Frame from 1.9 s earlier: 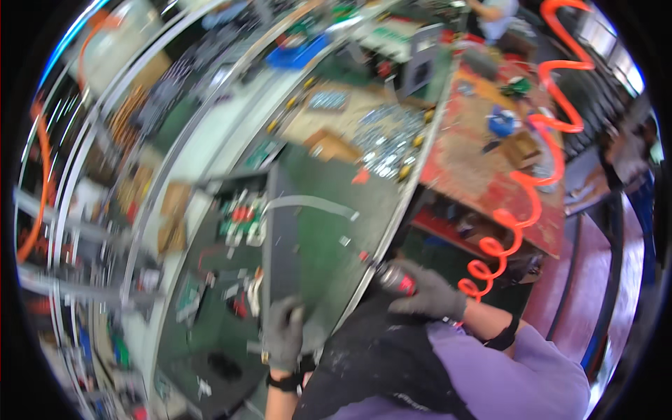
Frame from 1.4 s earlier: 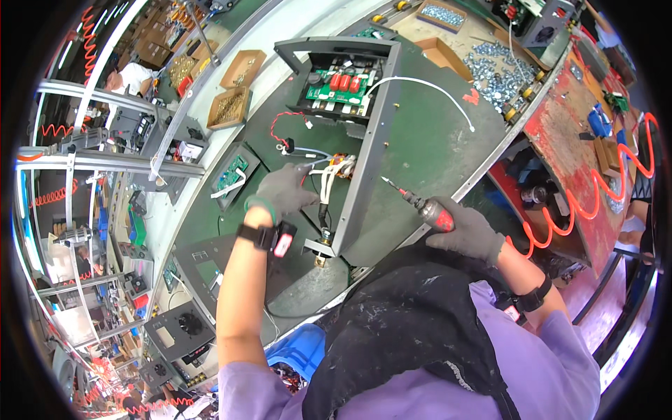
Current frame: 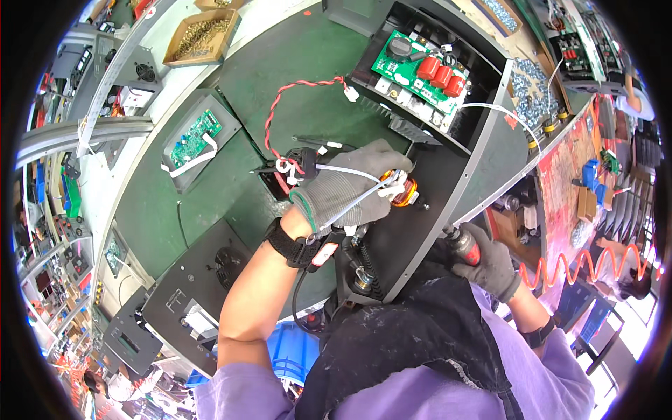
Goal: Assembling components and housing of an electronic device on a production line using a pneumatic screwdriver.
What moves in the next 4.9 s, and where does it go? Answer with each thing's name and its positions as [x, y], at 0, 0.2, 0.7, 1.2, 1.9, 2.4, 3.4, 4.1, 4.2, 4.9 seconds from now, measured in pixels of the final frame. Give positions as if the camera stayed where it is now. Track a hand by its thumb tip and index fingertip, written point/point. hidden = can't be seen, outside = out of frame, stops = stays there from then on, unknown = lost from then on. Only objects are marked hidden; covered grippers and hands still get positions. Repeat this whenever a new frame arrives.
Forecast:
red pneumatic screwdriver: [465, 246] [466, 243] [474, 237] [480, 241] [484, 234] [484, 237] [474, 301] [484, 251] [480, 247] [436, 235]
green work pallet: [189, 210] [189, 210] [189, 210] [195, 220] [182, 254] [183, 257] [184, 263] stops
left hand: [388, 194]/[406, 171] [393, 196]/[406, 173] [296, 174]/[289, 152] [296, 197]/[268, 178] [285, 247]/[278, 238] [241, 196]/[233, 196] [446, 297]/[451, 274] [401, 198]/[415, 170] [393, 191]/[416, 163] [361, 180]/[358, 159]
right hand: [455, 268]/[467, 224] [457, 261]/[470, 221] [460, 268]/[484, 214] [476, 261]/[486, 224] [482, 252]/[485, 218] [478, 250]/[487, 223] [466, 326]/[472, 280] [480, 275]/[475, 235] [476, 271]/[473, 228] [434, 264]/[437, 225]

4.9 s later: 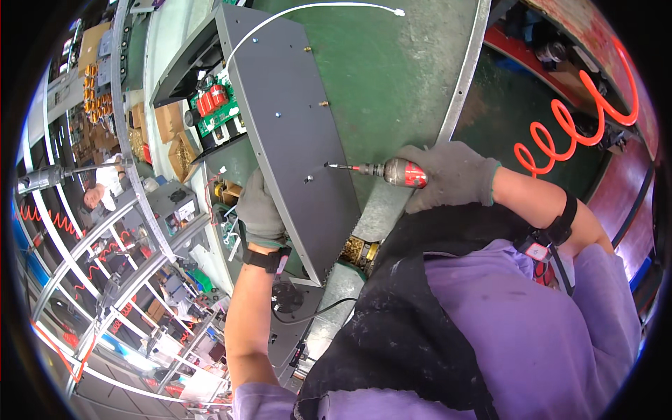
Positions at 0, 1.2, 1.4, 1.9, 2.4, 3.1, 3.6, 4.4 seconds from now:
red pneumatic screwdriver: [405, 173] [390, 156] [439, 131] outside hidden hidden hidden hidden
dark metal device chassis with circuit board: [278, 142] [278, 142] [278, 142] [280, 128] [275, 118] [250, 148] [233, 188] [229, 195]
silver long-shaft pneumatic driver: [42, 178] [42, 178] [42, 178] hidden hidden hidden hidden [239, 80]
left hand: [289, 180]/[276, 168] [284, 176]/[278, 162] [274, 204]/[254, 179] [301, 243]/[317, 236] [303, 242]/[311, 236] [296, 235]/[309, 228] [287, 241]/[304, 233] [286, 235]/[304, 233]
right hand: [417, 208]/[406, 160] [414, 173]/[393, 136] [449, 149]/[437, 101] unknown

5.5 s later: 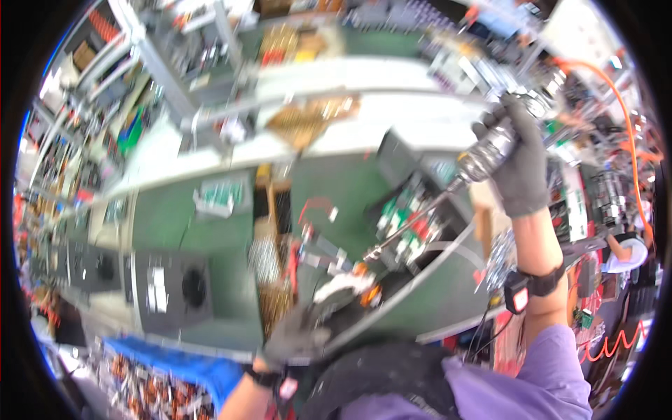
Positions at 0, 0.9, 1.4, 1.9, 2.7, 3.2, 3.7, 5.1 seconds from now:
red pneumatic screwdriver: hidden hidden hidden [528, 329] [528, 329] [528, 329] [524, 324] [571, 294]
dark metal device chassis with circuit board: [404, 252] [396, 256] [429, 275] [438, 249] [456, 239] stops
silver long-shaft pneumatic driver: [491, 150] [430, 13] [430, 13] [430, 13] [430, 13] [430, 13] [430, 13] hidden
left hand: [323, 332]/[324, 312] [317, 311]/[323, 317] [324, 319]/[323, 312] [368, 282]/[372, 273] [277, 320]/[278, 316] [272, 314]/[273, 308] [284, 306]/[291, 308] [462, 277]/[465, 287]
right hand: [509, 105]/[497, 104] [390, 148]/[397, 136] [501, 290]/[506, 282] [496, 294]/[498, 293] [485, 258]/[489, 248] [440, 301]/[430, 280] [513, 326]/[524, 318] [551, 293]/[552, 262]

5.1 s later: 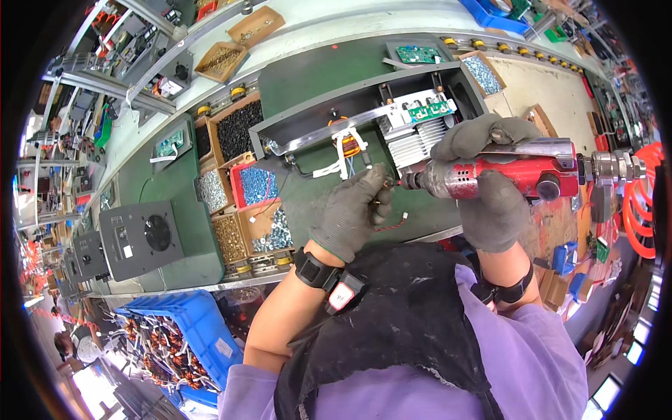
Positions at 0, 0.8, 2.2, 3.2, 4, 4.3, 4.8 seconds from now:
red pneumatic screwdriver: [499, 175] [472, 180] [466, 60] [493, 83] [449, 211] [490, 213] [576, 163]
left hand: [375, 167]/[386, 182] [356, 175]/[364, 154] [400, 138]/[392, 127] [383, 133]/[387, 120] [360, 177]/[377, 206] [347, 222]/[359, 213] [416, 151]/[401, 166]
right hand: [493, 185]/[494, 126] [455, 198]/[464, 163] [457, 84]/[459, 58] [480, 102]/[487, 64] [461, 184]/[466, 135] [511, 213]/[515, 152] [598, 166]/[596, 134]

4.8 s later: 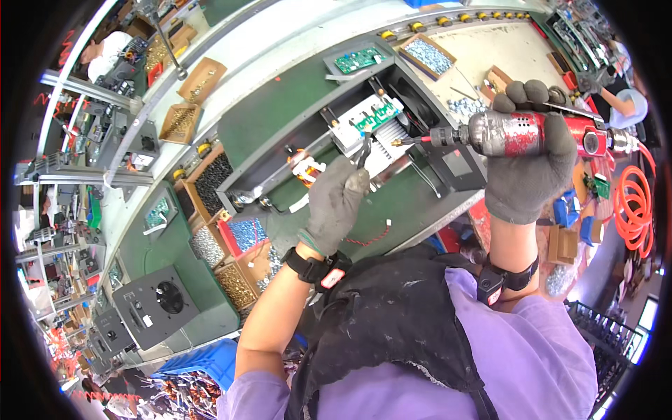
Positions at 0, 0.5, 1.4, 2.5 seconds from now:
red pneumatic screwdriver: [525, 134] [449, 90] [450, 96] [429, 60]
left hand: [366, 169]/[360, 185] [349, 154]/[356, 181] [372, 156]/[366, 142] [378, 158]/[383, 139]
right hand: [557, 124]/[547, 87] [465, 70]/[448, 46] [410, 87]/[424, 63] [396, 67]/[397, 45]

